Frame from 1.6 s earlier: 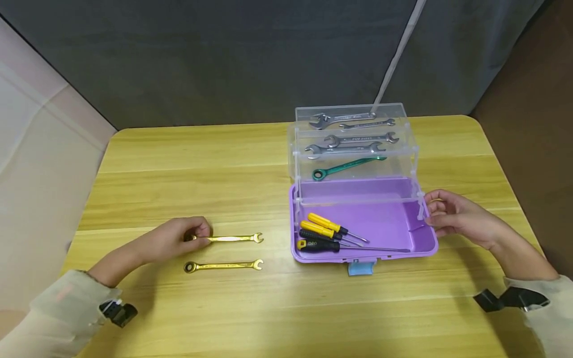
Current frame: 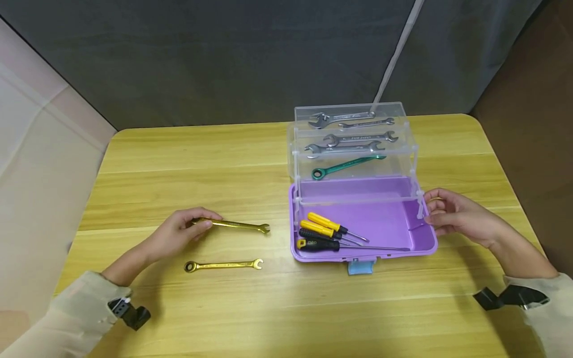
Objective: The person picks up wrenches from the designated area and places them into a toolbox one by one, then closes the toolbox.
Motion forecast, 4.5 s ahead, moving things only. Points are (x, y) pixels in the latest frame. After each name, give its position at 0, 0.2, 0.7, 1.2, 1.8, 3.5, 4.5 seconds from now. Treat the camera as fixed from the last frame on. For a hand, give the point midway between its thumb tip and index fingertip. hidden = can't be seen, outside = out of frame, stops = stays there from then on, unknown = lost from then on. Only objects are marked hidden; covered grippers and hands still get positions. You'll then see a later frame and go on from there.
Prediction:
gold ratchet wrench: (231, 224) (229, 220) (228, 204) (240, 191) (274, 172) (342, 176) (355, 173)
left hand: (206, 221) (203, 218) (200, 203) (211, 192) (247, 173) (320, 173) (323, 181)

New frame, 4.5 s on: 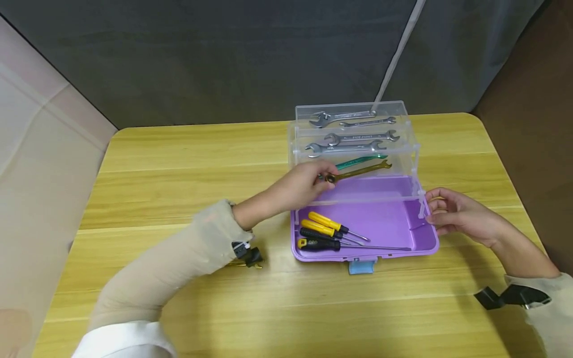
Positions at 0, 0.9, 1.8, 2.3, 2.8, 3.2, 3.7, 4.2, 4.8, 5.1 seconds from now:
gold ratchet wrench: (235, 264) (235, 264) (235, 264) (235, 264) (235, 264) (235, 264) (222, 268) (223, 263) (225, 257) (225, 255)
left hand: (324, 180) (329, 178) (290, 188) (245, 222) (218, 248) (195, 266) (187, 271) (187, 262) (204, 252) (204, 250)

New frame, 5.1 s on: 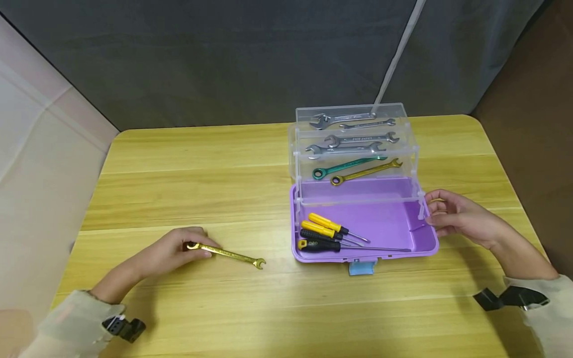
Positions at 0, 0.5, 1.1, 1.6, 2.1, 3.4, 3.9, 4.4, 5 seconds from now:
gold ratchet wrench: (226, 254) (227, 252) (227, 241) (222, 226) (227, 202) (316, 173) (340, 176) (349, 180) (353, 182)
left hand: (205, 250) (207, 248) (203, 238) (198, 225) (205, 204) (291, 174) (317, 176) (328, 179) (318, 180)

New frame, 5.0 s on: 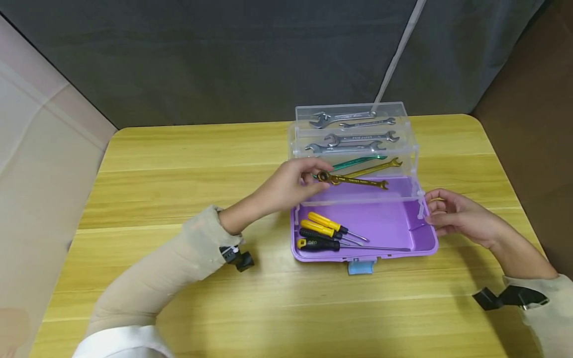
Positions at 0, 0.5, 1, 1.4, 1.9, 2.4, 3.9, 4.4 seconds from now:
left hand: (318, 179) (312, 187) (312, 190) (313, 186) (289, 151) (264, 129) (280, 148) (279, 147)
right hand: (411, 211) (410, 212) (411, 212) (410, 211) (418, 180) (406, 150) (387, 158) unknown

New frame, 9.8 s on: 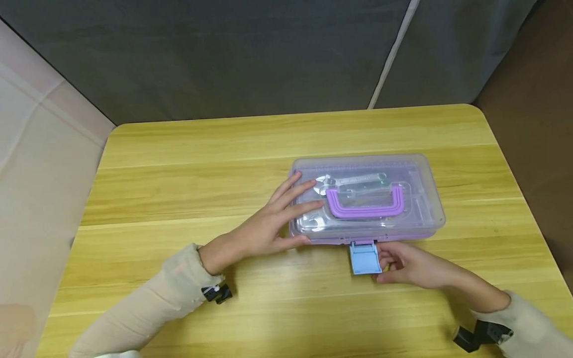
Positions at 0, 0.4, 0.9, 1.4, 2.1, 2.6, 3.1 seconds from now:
right hand: (363, 270) (353, 252) stops

